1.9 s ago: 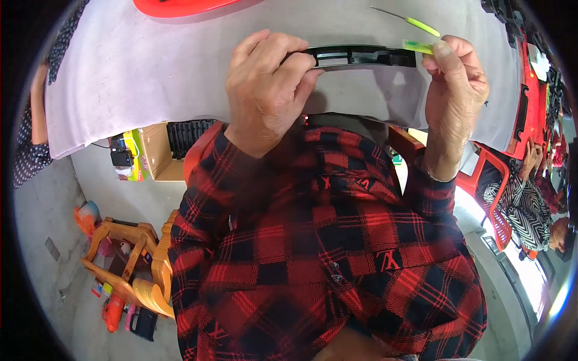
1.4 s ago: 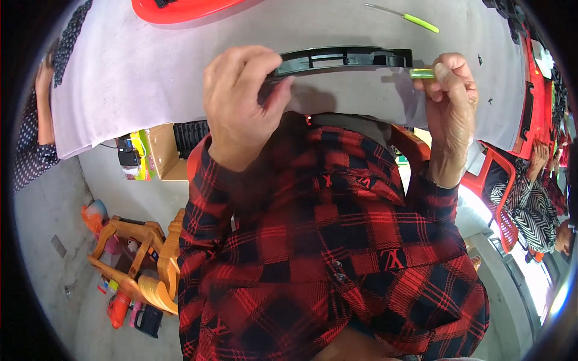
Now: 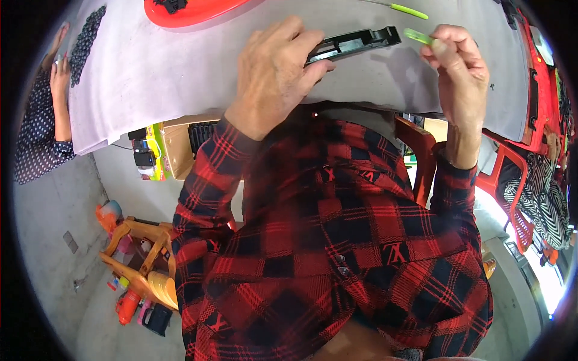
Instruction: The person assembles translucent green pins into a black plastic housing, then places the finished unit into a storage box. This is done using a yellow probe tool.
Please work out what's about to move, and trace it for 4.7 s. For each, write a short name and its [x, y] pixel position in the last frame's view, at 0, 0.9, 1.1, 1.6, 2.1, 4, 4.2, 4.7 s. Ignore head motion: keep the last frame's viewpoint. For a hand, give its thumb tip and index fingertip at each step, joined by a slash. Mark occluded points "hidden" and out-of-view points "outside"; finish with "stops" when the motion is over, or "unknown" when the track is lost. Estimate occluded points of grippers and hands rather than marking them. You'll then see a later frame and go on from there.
long black plastic housing: [328, 51] [316, 56] [315, 57] [315, 56] [311, 57] [325, 49] [320, 49] [317, 46]
translucent green pin: [420, 37] [324, 49] [323, 50] [323, 48] [321, 49] hidden hidden hidden
yellow-handled probe tool: [397, 7] [397, 7] [397, 7] [397, 7] [397, 7] [362, 31] [352, 31] [347, 32]
left hand: [322, 70]/[323, 44] [311, 71]/[309, 40] [312, 72]/[312, 41] [311, 72]/[310, 38] [307, 72]/[301, 45] [321, 73]/[336, 55] [322, 71]/[335, 55] [316, 69]/[333, 55]
right hand: [439, 41]/[432, 33] [339, 49]/[340, 41] [338, 49]/[340, 43] [336, 46]/[345, 43] [340, 40]/[350, 42] outside/[390, 20] outside/[381, 30] outside/[364, 24]

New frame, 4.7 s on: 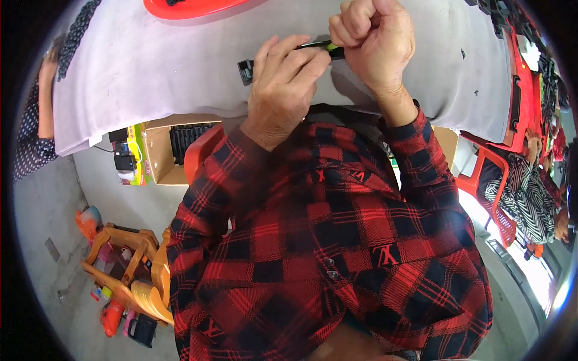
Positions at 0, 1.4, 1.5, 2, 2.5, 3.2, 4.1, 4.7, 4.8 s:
long black plastic housing: [313, 49] [313, 53] [303, 52] [313, 51] [316, 50] [294, 49] [305, 48] [309, 48] [300, 46]
yellow-handled probe tool: [349, 36] [325, 35] [314, 38] [338, 31] [374, 38] [326, 32] [319, 34] [317, 44] [313, 39]
left hand: [310, 71]/[329, 58] [302, 62]/[279, 11] [294, 63]/[281, 11] [300, 61]/[287, 13] [307, 63]/[306, 21] [288, 65]/[280, 37] [303, 56]/[306, 36] [317, 55]/[316, 36] [312, 57]/[309, 36]
right hand: outside/[364, 30] outside/[318, 22] outside/[310, 22] outside/[360, 9] outside/[398, 9] outside/[351, 15] outside/[335, 11] outside/[326, 13] outside/[330, 8]

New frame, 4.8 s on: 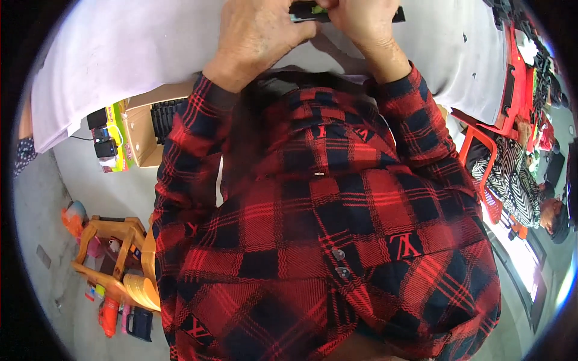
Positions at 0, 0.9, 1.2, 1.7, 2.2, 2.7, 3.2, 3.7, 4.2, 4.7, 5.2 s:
long black plastic housing: [309, 12] [325, 16] [324, 12] [323, 17] [322, 17] [325, 17] [325, 14] [330, 17] [318, 12] stops
yellow-handled probe tool: [325, 5] [357, 3] [352, 3] outside hidden hidden hidden hidden hidden outside outside
small flat black plastic strip: hidden hidden hidden hidden hidden hidden hidden outside outside [327, 10] [328, 10]
left hand: [322, 23]/[320, 2] [311, 29]/[316, 1] [312, 28]/outside [311, 32]/[323, 20] [309, 29]/[319, 18] [317, 31]/[323, 22] [318, 28]/[327, 19] [318, 31]/[322, 17] [302, 23]/outside [304, 30]/[302, 0] [304, 31]/[303, 1]
right hand: outside outside outside outside outside outside outside outside outside [340, 2]/[341, 5] outside

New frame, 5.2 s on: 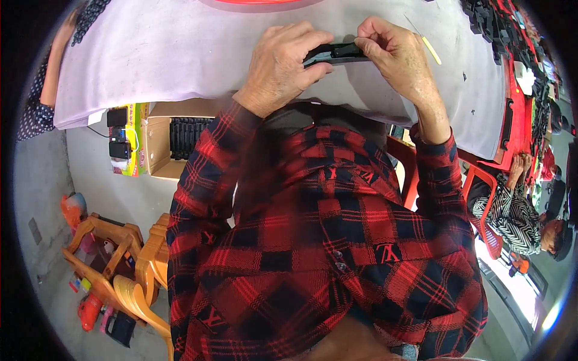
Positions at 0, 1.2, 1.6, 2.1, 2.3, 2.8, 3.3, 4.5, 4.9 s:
yellow-handled probe tool: [425, 41] [425, 41] [425, 41] [425, 41] [425, 41] [425, 41] [425, 37] [417, 35] [386, 38]
left hand: [326, 68]/[328, 41] [326, 68]/[335, 53] [324, 70]/[335, 57] [321, 71]/[335, 56] [323, 71]/[337, 56] [323, 71]/[340, 55] [325, 67]/[349, 52] [323, 66]/[352, 55] [325, 66]/[353, 55]
right hand: [358, 38]/[362, 39] [362, 44]/[365, 43] [361, 45]/[365, 44] [366, 48]/[369, 44] [371, 47]/[372, 45] [366, 68]/[360, 51] [418, 38]/[413, 29] [455, 16]/[446, 29] [430, 6]/[411, 36]

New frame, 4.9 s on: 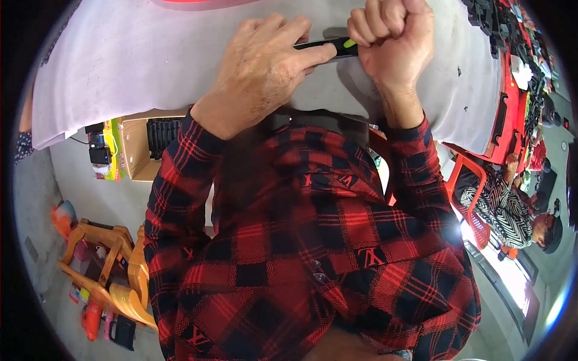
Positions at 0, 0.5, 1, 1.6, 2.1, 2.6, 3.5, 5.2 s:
yellow-handled probe tool: [372, 32] [366, 34] [363, 32] [392, 34] [374, 33] [374, 33] [373, 34] [360, 36]
left hand: [299, 63]/[333, 50] [302, 64]/[334, 51] [301, 62]/[333, 46] [305, 62]/[331, 46] [312, 64]/[337, 48] [317, 56]/[345, 46] [304, 64]/[339, 49] [306, 62]/[338, 49]
right hand: outside/[404, 31] [418, 2]/[394, 41] outside/[371, 34] [453, 8]/[423, 32] outside/[405, 28] outside/[387, 19] [441, 8]/[418, 35] outside/[405, 30]

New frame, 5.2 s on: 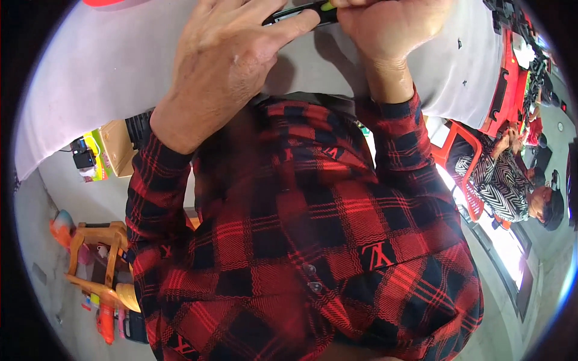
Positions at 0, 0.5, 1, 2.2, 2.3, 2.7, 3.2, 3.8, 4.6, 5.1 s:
long black plastic housing: [296, 13] [297, 12] [309, 11] [296, 9] [295, 9] [295, 13] [301, 15] [304, 8] stops
yellow-handled probe tool: [340, 2] [335, 4] outside [335, 4] [331, 6] [329, 7] [431, 13] hidden hidden hidden
left hand: [275, 36]/[313, 18] [297, 26]/[331, 15] [302, 27]/[337, 20] [272, 29]/[309, 10] [274, 33]/[308, 13] [303, 32]/[335, 20] [305, 35]/[330, 21] [277, 29]/[310, 9] [294, 26]/[331, 11] [273, 38]/[319, 10]
right hand: outside outside outside/[445, 2] outside/[392, 4] outside outside unknown

